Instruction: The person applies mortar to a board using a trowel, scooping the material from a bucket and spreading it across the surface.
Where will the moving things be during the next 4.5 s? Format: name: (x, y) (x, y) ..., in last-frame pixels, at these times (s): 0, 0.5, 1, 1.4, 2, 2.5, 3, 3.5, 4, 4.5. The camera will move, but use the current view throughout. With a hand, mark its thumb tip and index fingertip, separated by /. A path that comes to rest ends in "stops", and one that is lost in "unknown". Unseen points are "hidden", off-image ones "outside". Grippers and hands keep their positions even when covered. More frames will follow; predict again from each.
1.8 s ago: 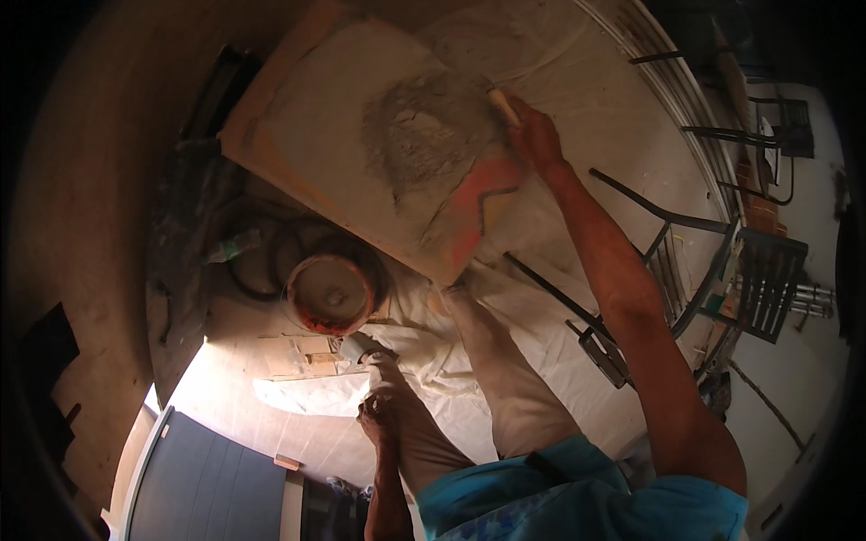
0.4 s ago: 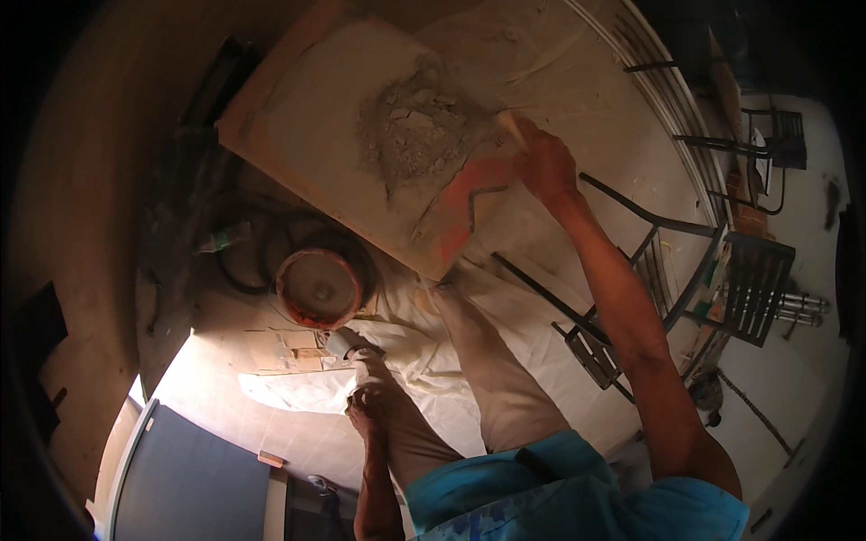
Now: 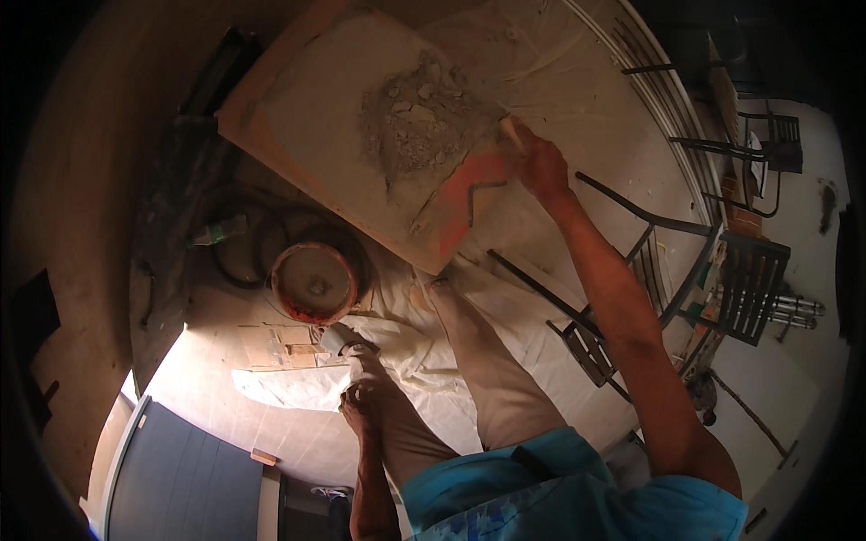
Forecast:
wooden-handled trowel: (487, 114) (478, 123) (459, 136) (451, 139) (469, 150) (460, 156) (444, 164) (411, 201) (352, 261) (334, 276)
right hand: (521, 158)/(517, 122) (490, 165)/(500, 132) (461, 185)/(460, 170) (450, 189)/(454, 170) (484, 217)/(480, 183) (483, 228)/(479, 190) (480, 242)/(472, 200) (463, 271)/(448, 229) (413, 307)/(392, 270) (389, 301)/(369, 274)

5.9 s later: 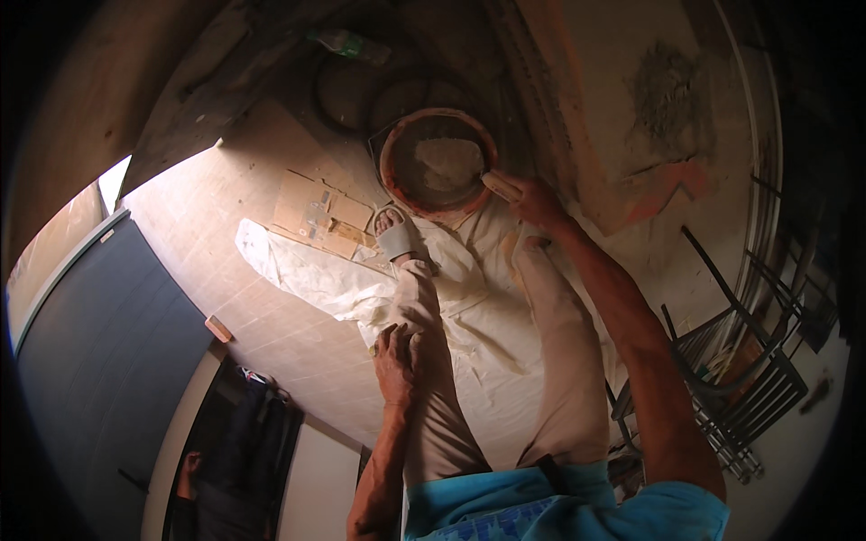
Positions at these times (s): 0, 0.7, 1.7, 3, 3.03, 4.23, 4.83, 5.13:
wooden-handled trowel: (461, 165) (466, 157) (673, 134) (681, 135) (681, 135) (635, 145) (499, 166) (471, 172)
left hand: (414, 338)/(411, 328) (420, 335)/(408, 322) (427, 321)/(416, 310) (433, 317)/(426, 312) (433, 317)/(425, 312) (426, 316)/(419, 306) (428, 326)/(414, 316) (428, 332)/(415, 322)
right hand: (512, 204)/(493, 168) (513, 200)/(492, 169) (660, 175)/(672, 157) (666, 194)/(664, 171) (666, 195)/(664, 172) (648, 240)/(643, 191) (548, 243)/(535, 196) (524, 233)/(509, 190)

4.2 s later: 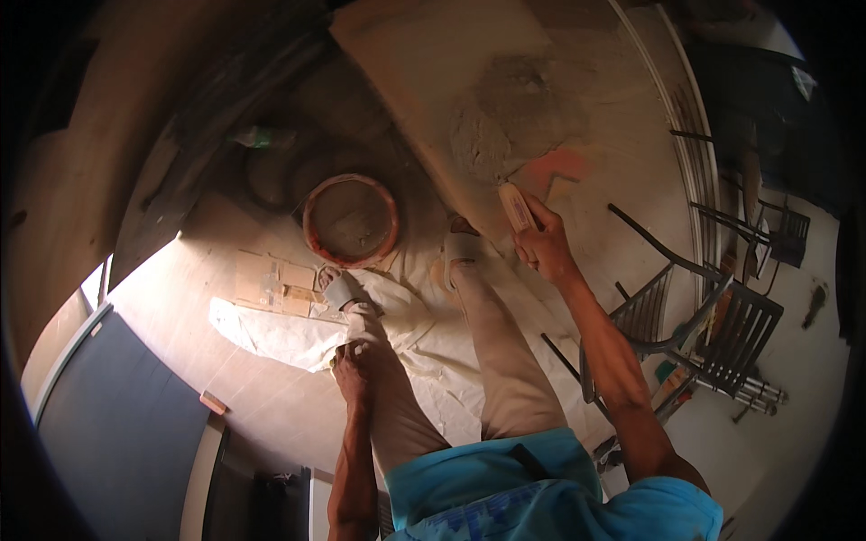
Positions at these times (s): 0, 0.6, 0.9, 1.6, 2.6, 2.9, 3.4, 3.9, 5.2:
wooden-handled trowel: (489, 160) (389, 213) (374, 222) (369, 230) (371, 209) (367, 210) (364, 202) (362, 205) (390, 223)
right hand: (522, 236)/(510, 195) (445, 265)/(426, 228) (428, 261)/(409, 229) (413, 254)/(397, 230) (420, 233)/(397, 210) (422, 233)/(398, 208) (418, 226)/(391, 206) (415, 219)/(384, 207) (443, 259)/(421, 230)

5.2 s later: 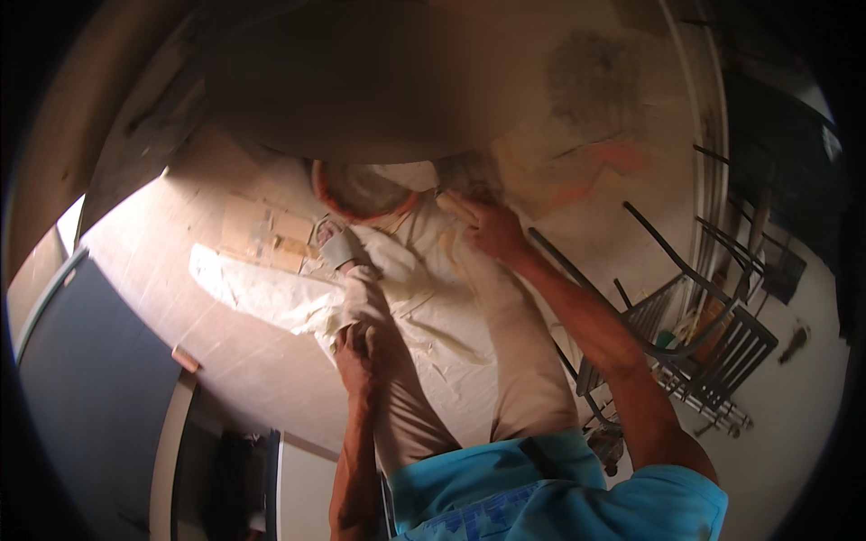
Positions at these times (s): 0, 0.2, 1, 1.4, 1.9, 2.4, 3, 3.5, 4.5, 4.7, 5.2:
wooden-handled trowel: (421, 177) (491, 171) (627, 107) (617, 105) (595, 95) (600, 109) (613, 149) (557, 158) (397, 183) stops
right hand: (473, 227)/(456, 191) (522, 236)/(522, 192) (620, 141)/(635, 129) (616, 140)/(619, 129) (590, 142)/(588, 122) (596, 161)/(592, 139) (611, 192)/(607, 160) (570, 217)/(563, 170) (440, 224)/(426, 190) (437, 221)/(422, 191) (438, 216)/(424, 184)

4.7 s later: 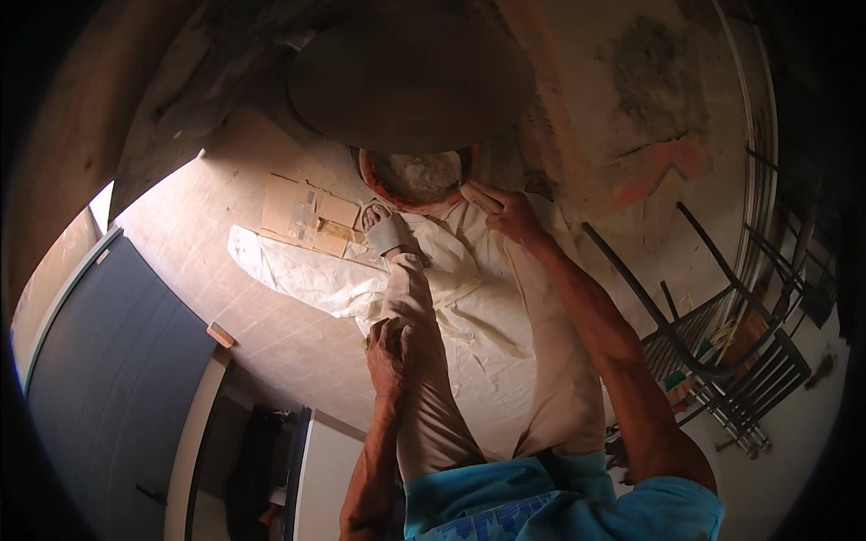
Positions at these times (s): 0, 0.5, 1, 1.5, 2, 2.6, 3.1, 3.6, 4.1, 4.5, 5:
wooden-handled trowel: (444, 172) (443, 168) (449, 158) (466, 153) (435, 136) (474, 157) (446, 133) (451, 161) (483, 170) (629, 158) (700, 84)
right hand: (489, 213)/(475, 181) (490, 208)/(477, 174) (499, 194)/(482, 160) (503, 184)/(478, 152) (481, 161)/(459, 147) (512, 180)/(495, 167) (498, 164)/(481, 148) (499, 196)/(478, 173) (532, 225)/(524, 188) (632, 231)/(637, 202) (709, 137)/(718, 109)

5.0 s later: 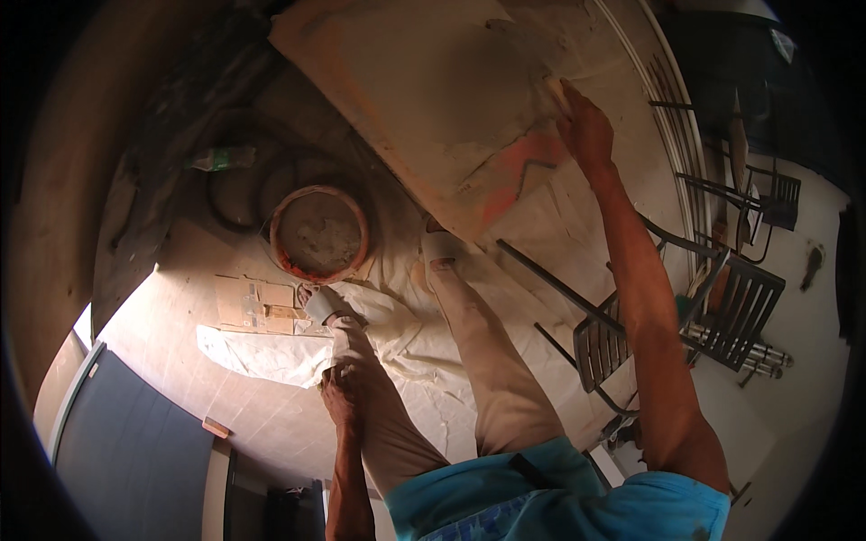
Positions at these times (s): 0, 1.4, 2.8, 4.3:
wooden-handled trowel: (539, 70) (529, 69) (492, 103) (474, 137)
right hand: (565, 116)/(565, 84) (573, 106)/(555, 73) (501, 151)/(499, 137) (520, 214)/(504, 183)

